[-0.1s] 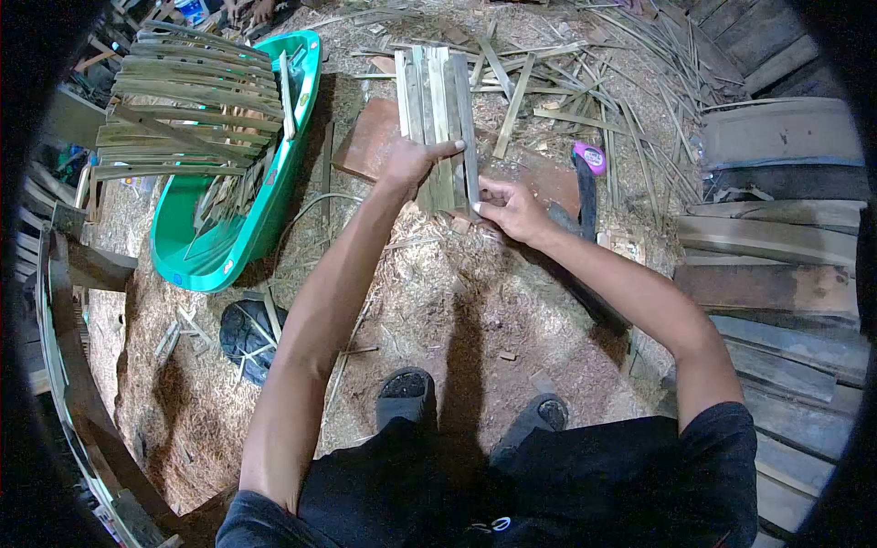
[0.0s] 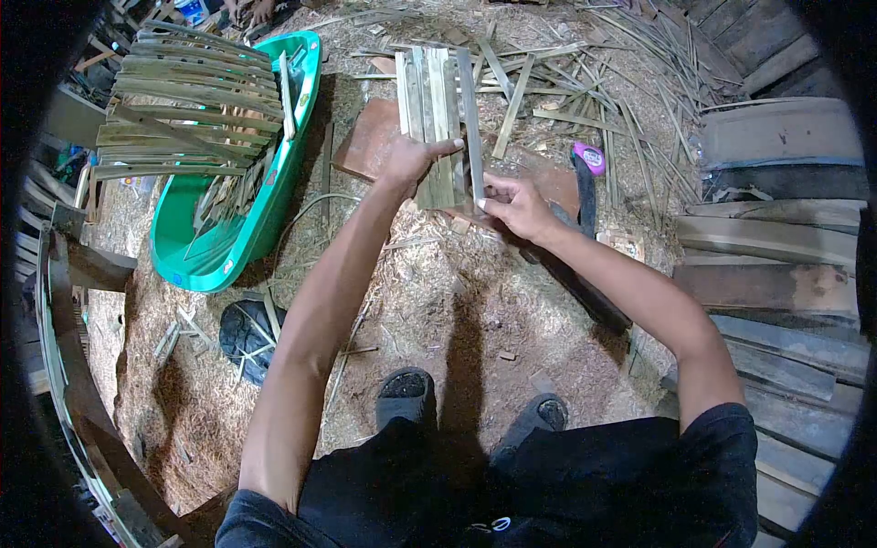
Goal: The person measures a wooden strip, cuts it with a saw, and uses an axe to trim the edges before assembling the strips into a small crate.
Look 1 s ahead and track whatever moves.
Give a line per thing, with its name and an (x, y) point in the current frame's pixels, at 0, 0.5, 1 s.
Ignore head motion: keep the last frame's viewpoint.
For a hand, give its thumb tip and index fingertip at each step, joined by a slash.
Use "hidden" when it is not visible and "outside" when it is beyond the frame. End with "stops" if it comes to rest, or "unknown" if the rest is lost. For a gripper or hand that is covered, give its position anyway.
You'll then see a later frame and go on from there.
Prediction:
thin gray wooden strip: (471, 129) (485, 129) (444, 206)
left hand: (457, 145)/(451, 133) (481, 163)/(482, 116) (515, 206)/(507, 196)
right hand: (480, 202)/(472, 175) (520, 196)/(512, 185) (539, 197)/(534, 191)

